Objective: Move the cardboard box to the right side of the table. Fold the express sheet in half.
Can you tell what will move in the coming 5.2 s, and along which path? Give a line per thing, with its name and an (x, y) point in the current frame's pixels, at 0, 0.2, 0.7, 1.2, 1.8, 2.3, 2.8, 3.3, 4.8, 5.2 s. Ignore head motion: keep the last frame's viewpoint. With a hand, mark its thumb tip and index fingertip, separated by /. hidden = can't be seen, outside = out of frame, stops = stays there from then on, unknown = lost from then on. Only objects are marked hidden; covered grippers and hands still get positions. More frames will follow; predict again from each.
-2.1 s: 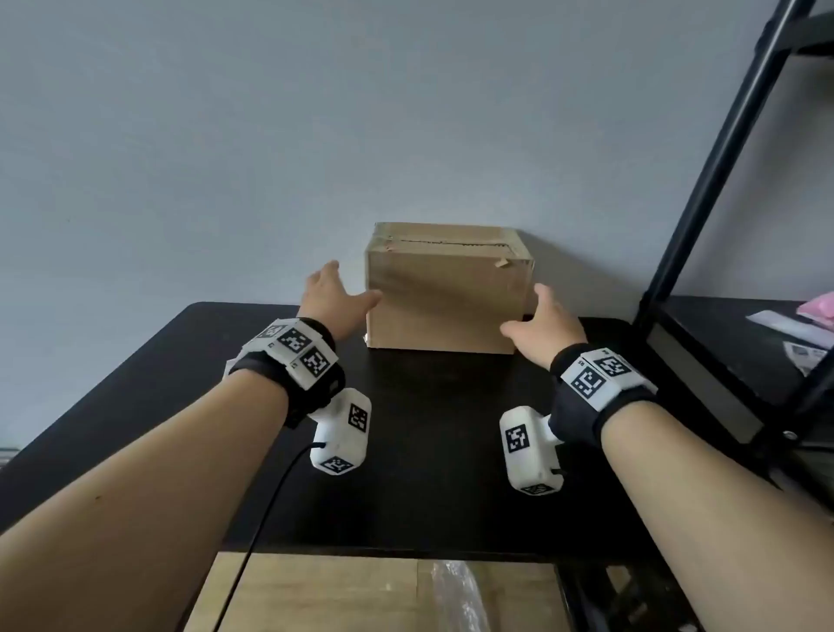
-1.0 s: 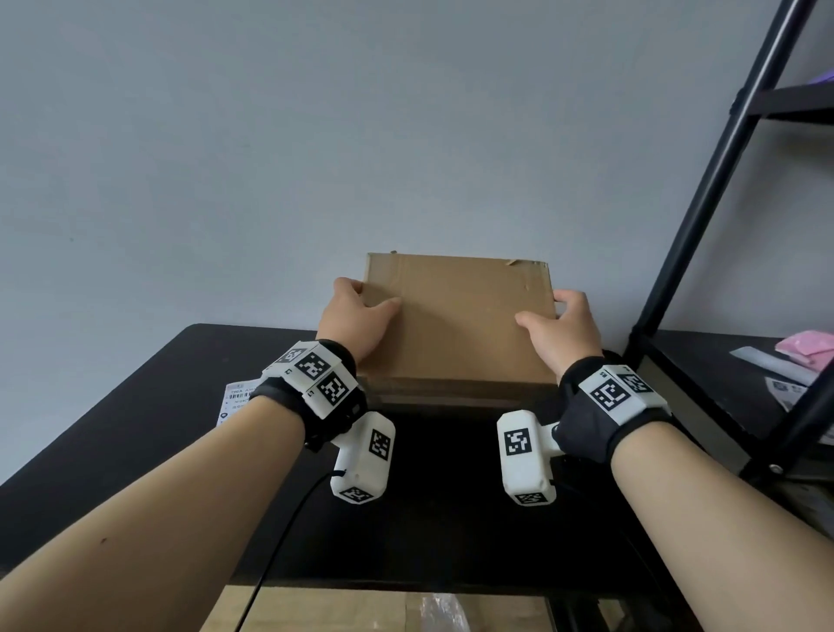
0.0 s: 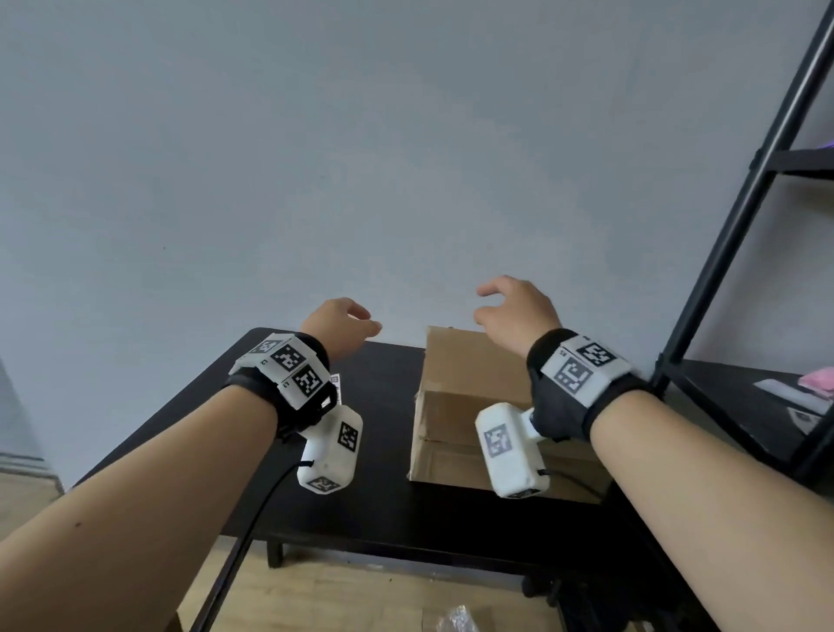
printed express label: (312, 396) (312, 396) (312, 396) (309, 401) (322, 357) (336, 352) (358, 330) (358, 324) (368, 319) (369, 320)
left hand: (377, 322)/(368, 317) (325, 325)/(321, 323) (279, 378)/(280, 377) (292, 378)/(286, 371) (306, 336)/(298, 342) (317, 296)/(312, 308) (357, 290)/(353, 302) (351, 294)/(351, 306) (367, 302)/(367, 311) (364, 306)/(365, 315)
right hand: (484, 309)/(477, 288) (393, 316)/(373, 307) (327, 394)/(330, 392) (325, 395)/(320, 393) (331, 319)/(334, 323) (353, 305)/(360, 307) (356, 312)/(349, 319) (350, 304)/(353, 316) (372, 314)/(366, 316) (371, 311)/(369, 319)

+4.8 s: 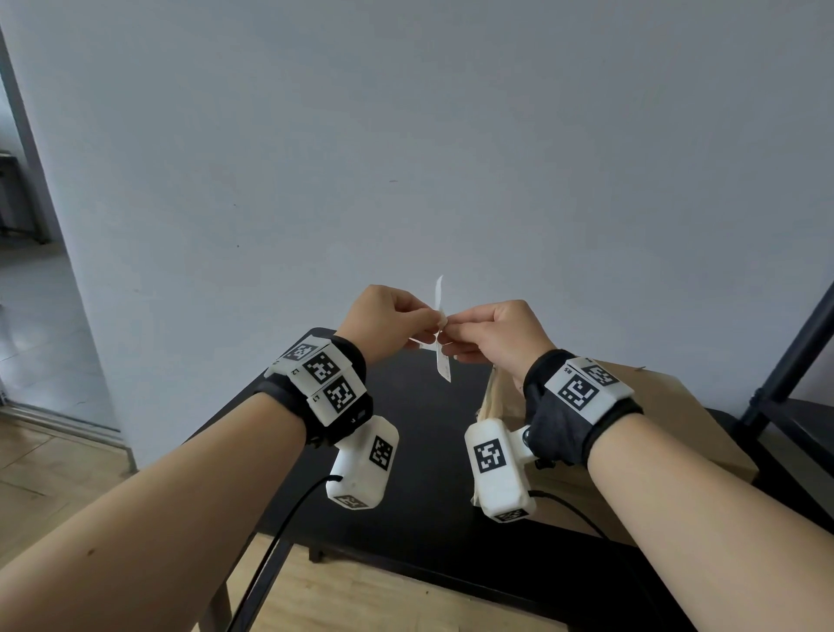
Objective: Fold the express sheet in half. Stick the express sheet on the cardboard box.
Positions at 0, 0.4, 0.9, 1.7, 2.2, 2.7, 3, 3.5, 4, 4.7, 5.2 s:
printed express label: (440, 334) (441, 334) (451, 344) (458, 372) (442, 362) (445, 352) (455, 333) (458, 327) (522, 328) (555, 299) (623, 334)
white backing paper: hidden hidden hidden hidden hidden (431, 332) (427, 326) (401, 350) (415, 404) stops
left hand: (441, 316)/(440, 325) (437, 320)/(437, 328) (438, 321)/(439, 330) (434, 325)/(434, 331) (435, 320)/(439, 328) (419, 311)/(422, 322) (397, 317)/(401, 327) (355, 363)/(359, 370) (374, 341)/(360, 340) (493, 267)/(499, 307) (574, 336)/(572, 332)
right hand: (445, 329)/(438, 329) (445, 325)/(441, 334) (445, 326)/(445, 337) (439, 336)/(435, 339) (444, 325)/(441, 335) (460, 328)/(461, 332) (479, 316)/(486, 318) (508, 309)/(514, 310) (531, 285)/(533, 301) (580, 279)/(570, 299) (679, 353)/(661, 319)

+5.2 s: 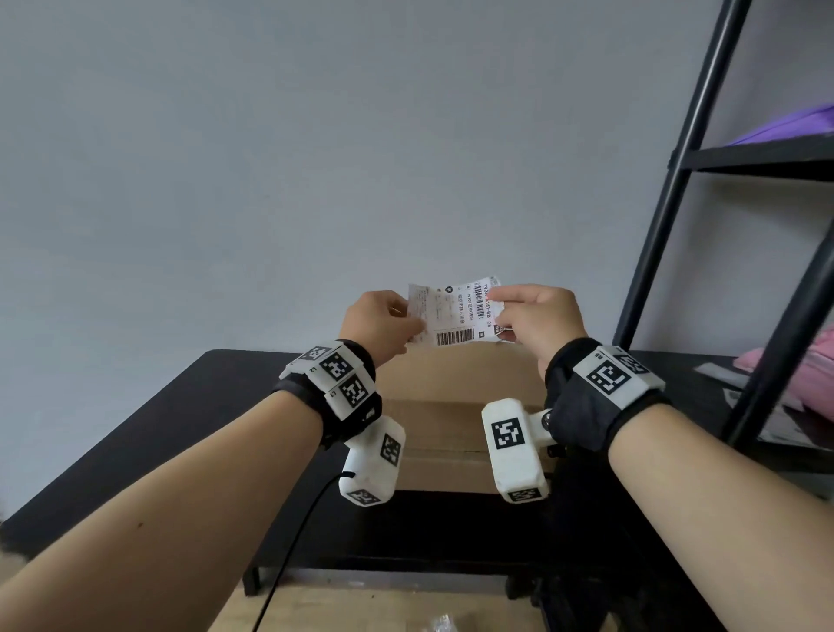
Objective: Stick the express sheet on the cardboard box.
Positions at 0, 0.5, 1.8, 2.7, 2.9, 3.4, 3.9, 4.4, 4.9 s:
printed express label: (455, 313) (467, 360) (455, 369) (456, 375) stops
left hand: (420, 320)/(419, 317) (434, 360)/(418, 346) (447, 380)/(416, 334) (430, 376)/(401, 344) (429, 377)/(396, 330) (424, 363)/(397, 332) (407, 345)/(418, 346) (410, 354)/(417, 356) (434, 386)/(422, 360)
right hand: (501, 322)/(482, 296) (493, 377)/(500, 350) (456, 382)/(490, 341) (473, 382)/(503, 345) (464, 375)/(502, 342) (491, 363)/(505, 348) (483, 366)/(446, 363) (510, 370)/(494, 375) (463, 382)/(490, 363)

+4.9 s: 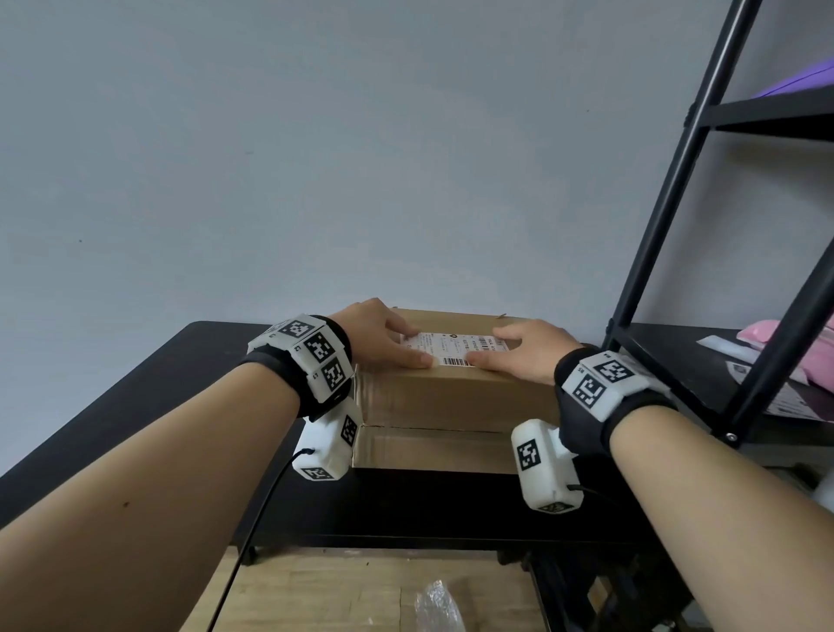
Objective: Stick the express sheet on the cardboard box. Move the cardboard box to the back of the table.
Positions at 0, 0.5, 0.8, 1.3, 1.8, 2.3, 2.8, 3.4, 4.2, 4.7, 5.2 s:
brown cardboard box: (451, 390) (451, 390) (451, 390) (451, 390) (451, 390) (451, 390) (454, 392) (444, 385) (431, 391) (456, 357) (468, 322)
printed express label: (455, 349) (455, 349) (455, 349) (455, 349) (455, 349) (455, 349) (459, 350) (455, 340) (454, 344) (465, 309) (479, 288)
left hand: (433, 358)/(419, 331) (417, 346)/(417, 335) (423, 356)/(417, 333) (421, 348)/(419, 335) (409, 340)/(419, 333) (385, 322)/(404, 321) (405, 332)/(375, 304) (405, 337)/(366, 315) (394, 334)/(360, 354) (418, 321)/(396, 342) (434, 311)/(421, 313)
right hand: (464, 353)/(492, 334) (502, 356)/(503, 339) (493, 361)/(503, 338) (504, 343)/(461, 335) (450, 349)/(444, 340) (533, 346)/(500, 342) (538, 355)/(549, 377) (513, 347)/(540, 321) (478, 358)/(512, 318) (491, 336)/(504, 317) (500, 327)/(508, 294)

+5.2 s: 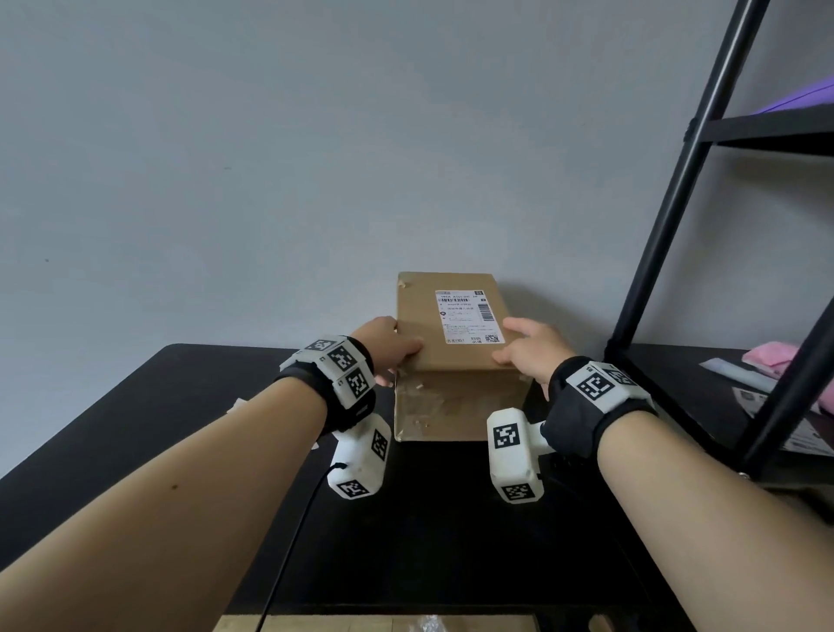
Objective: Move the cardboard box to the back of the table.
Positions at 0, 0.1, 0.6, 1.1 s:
brown cardboard box: (457, 354) (457, 359) (431, 351) (431, 351)
printed express label: (469, 317) (469, 320) (441, 320) (441, 320)
white backing paper: (240, 407) (240, 407) (240, 407) (280, 419)
left hand: (422, 340)/(409, 340) (422, 339)/(409, 342) (329, 346)/(343, 333) (261, 428)/(268, 414)
right hand: (492, 356)/(501, 319) (492, 359)/(502, 325) (444, 305)/(423, 290) (335, 348)/(317, 350)

